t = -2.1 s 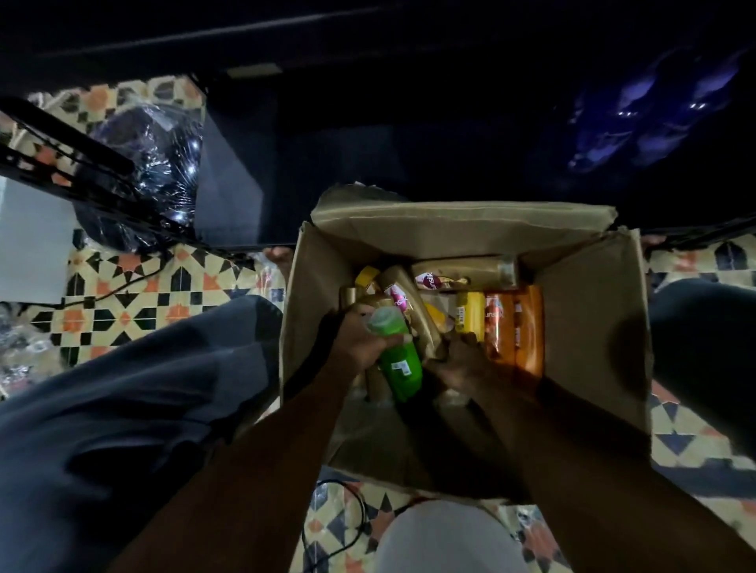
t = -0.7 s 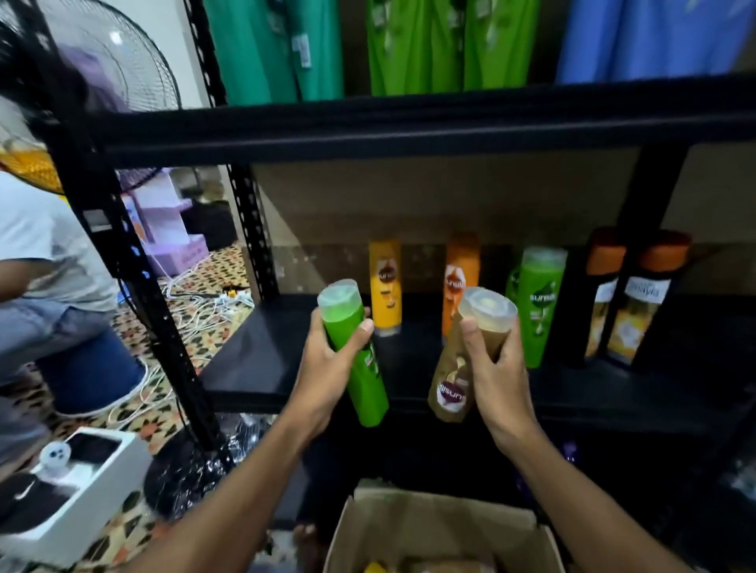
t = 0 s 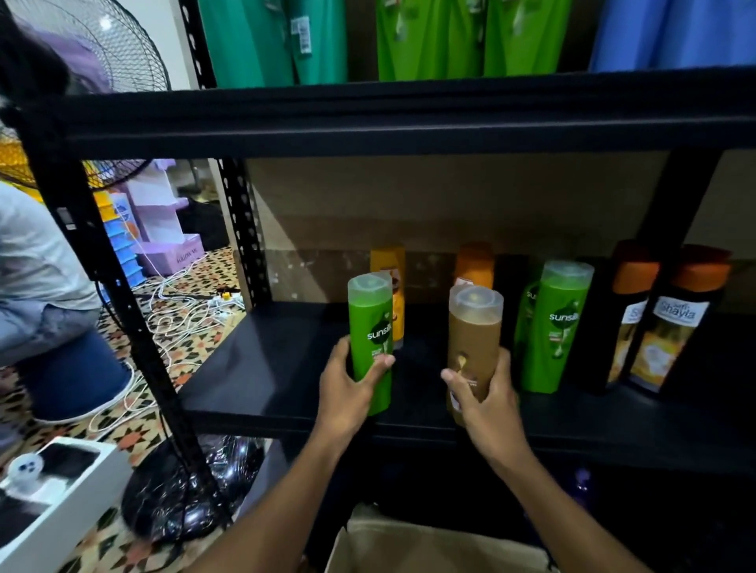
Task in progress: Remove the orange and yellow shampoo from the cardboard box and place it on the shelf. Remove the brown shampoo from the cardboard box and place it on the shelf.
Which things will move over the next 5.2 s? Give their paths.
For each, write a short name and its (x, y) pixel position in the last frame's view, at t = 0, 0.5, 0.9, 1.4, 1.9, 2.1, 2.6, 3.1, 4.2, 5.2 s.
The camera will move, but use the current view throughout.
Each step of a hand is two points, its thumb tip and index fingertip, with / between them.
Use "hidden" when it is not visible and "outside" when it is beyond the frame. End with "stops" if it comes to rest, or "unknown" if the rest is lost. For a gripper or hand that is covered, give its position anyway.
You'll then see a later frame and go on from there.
green Sunsilk shampoo bottle: (371, 343) (377, 339) (440, 350) (522, 341) (537, 334) stops
brown Sunsilk bottle: (472, 352) (487, 351) (509, 382) (627, 408) (615, 414) (598, 406) (461, 402) (366, 344) (321, 292) (318, 297)
left hand: (389, 359)/(373, 340) (396, 377)/(378, 360) (455, 401)/(440, 374) (535, 394)/(507, 364) (547, 385)/(522, 362) (532, 404)/(494, 360) (449, 426)/(439, 369) (363, 380)/(347, 347) (337, 327)/(318, 319) (326, 355)/(288, 331)
right hand: (444, 375)/(472, 351) (458, 378)/(492, 349) (503, 417)/(523, 372) (603, 448)/(635, 410) (600, 453)/(629, 413) (595, 445)/(614, 399) (482, 428)/(481, 374) (398, 386)/(419, 318) (385, 389)/(385, 375) (395, 405)/(397, 386)

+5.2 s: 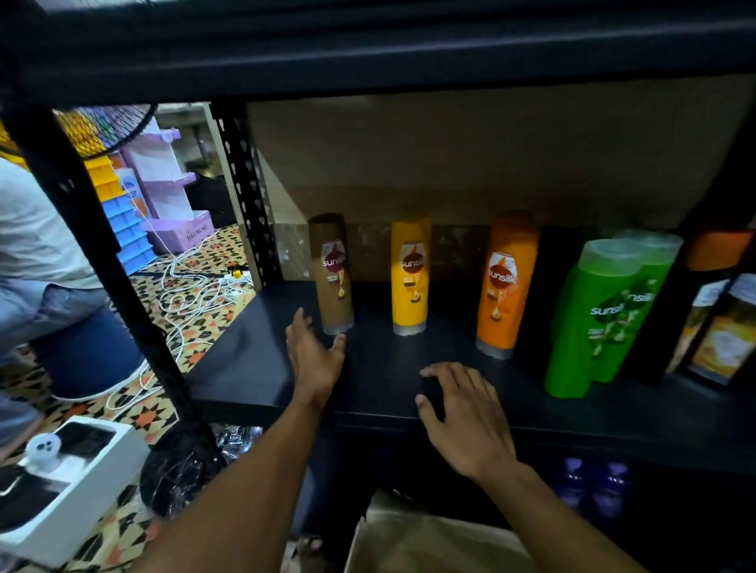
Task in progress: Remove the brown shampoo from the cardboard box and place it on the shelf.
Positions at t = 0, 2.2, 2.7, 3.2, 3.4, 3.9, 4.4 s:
brown Sunsilk bottle: hidden outside outside outside (422, 562) (332, 335) (341, 327)
orange Sunsilk bottle: hidden hidden hidden outside (568, 572) (484, 338) (475, 334)
left hand: (343, 338)/(301, 311) outside outside outside/(437, 570) (455, 536)/(432, 516) (369, 332)/(336, 299) (368, 356)/(335, 333)

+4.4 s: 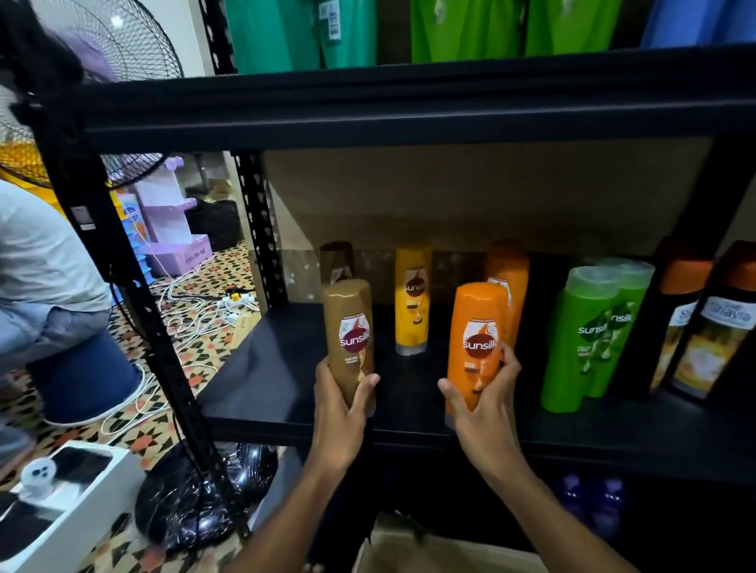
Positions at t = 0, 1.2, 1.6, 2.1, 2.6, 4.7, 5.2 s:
brown Sunsilk bottle: (351, 346) (352, 338) (318, 329) (301, 304) (304, 298) hidden hidden
orange Sunsilk bottle: (475, 352) (480, 319) stops
left hand: (377, 373)/(345, 353) (379, 374)/(348, 355) (332, 368)/(308, 353) (311, 339)/(294, 330) (318, 349)/(285, 322) outside outside
right hand: (439, 383)/(496, 342) (466, 412)/(512, 385) (373, 403)/(381, 380) (346, 377)/(349, 360) (349, 380)/(355, 363) unknown

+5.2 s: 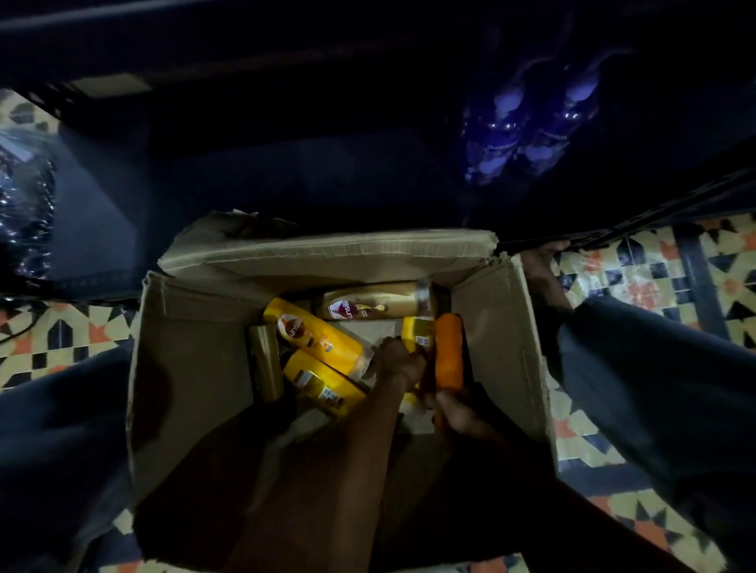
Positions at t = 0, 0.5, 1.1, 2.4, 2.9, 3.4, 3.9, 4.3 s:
yellow Sunsilk bottle: (416, 358) (371, 398) outside hidden hidden hidden hidden hidden
left hand: (426, 348)/(408, 352) (360, 368)/(372, 377) unknown

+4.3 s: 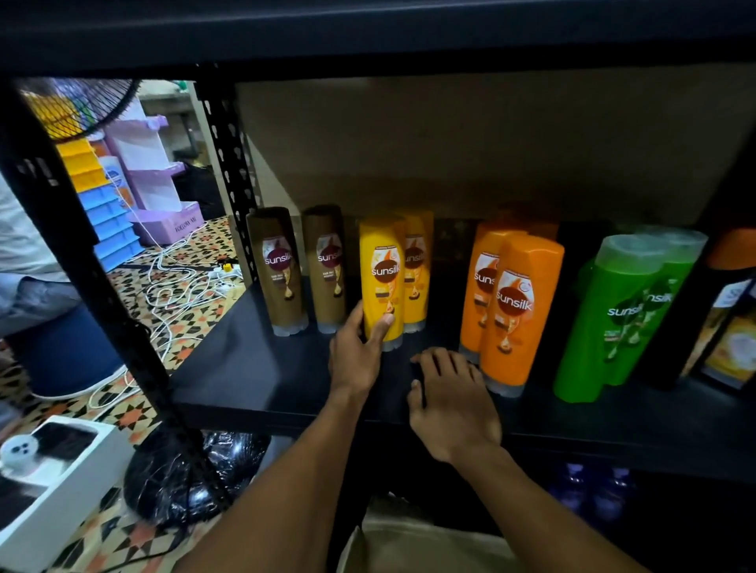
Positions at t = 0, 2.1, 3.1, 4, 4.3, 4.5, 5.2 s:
yellow Sunsilk bottle: hidden outside outside (364, 452) (352, 351) (348, 339) (360, 312)
yellow Sunsilk bottle: hidden hidden hidden outside (510, 422) (469, 351) (433, 307)
left hand: (393, 313)/(380, 299) outside outside (374, 399)/(360, 392) (385, 305)/(346, 284) (379, 299)/(342, 273) (386, 352)/(351, 332)

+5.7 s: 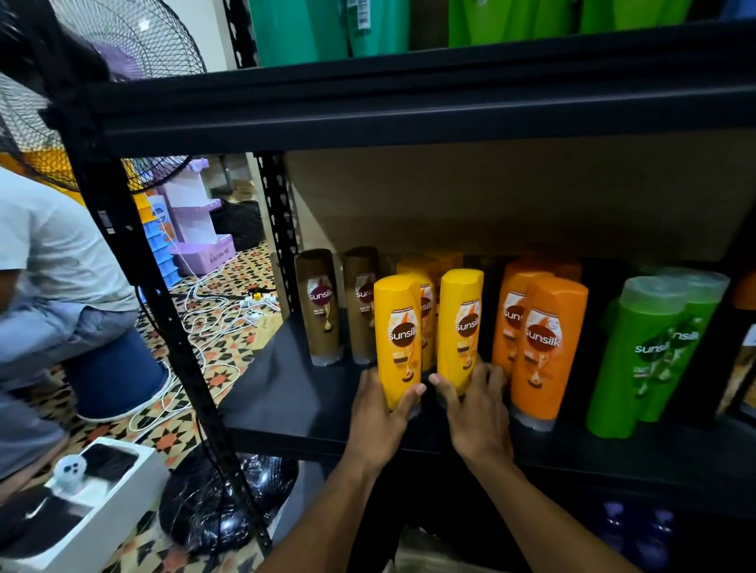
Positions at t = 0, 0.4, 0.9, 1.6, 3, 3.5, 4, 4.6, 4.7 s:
yellow Sunsilk bottle: (458, 333) (449, 331) (445, 329) (437, 328) stops
left hand: (422, 383)/(395, 363) (421, 396)/(397, 368) (427, 390)/(401, 360) (421, 405)/(384, 362) outside unknown
right hand: (437, 372)/(470, 356) (433, 370)/(463, 347) (433, 379)/(465, 349) (451, 416)/(483, 374) outside unknown

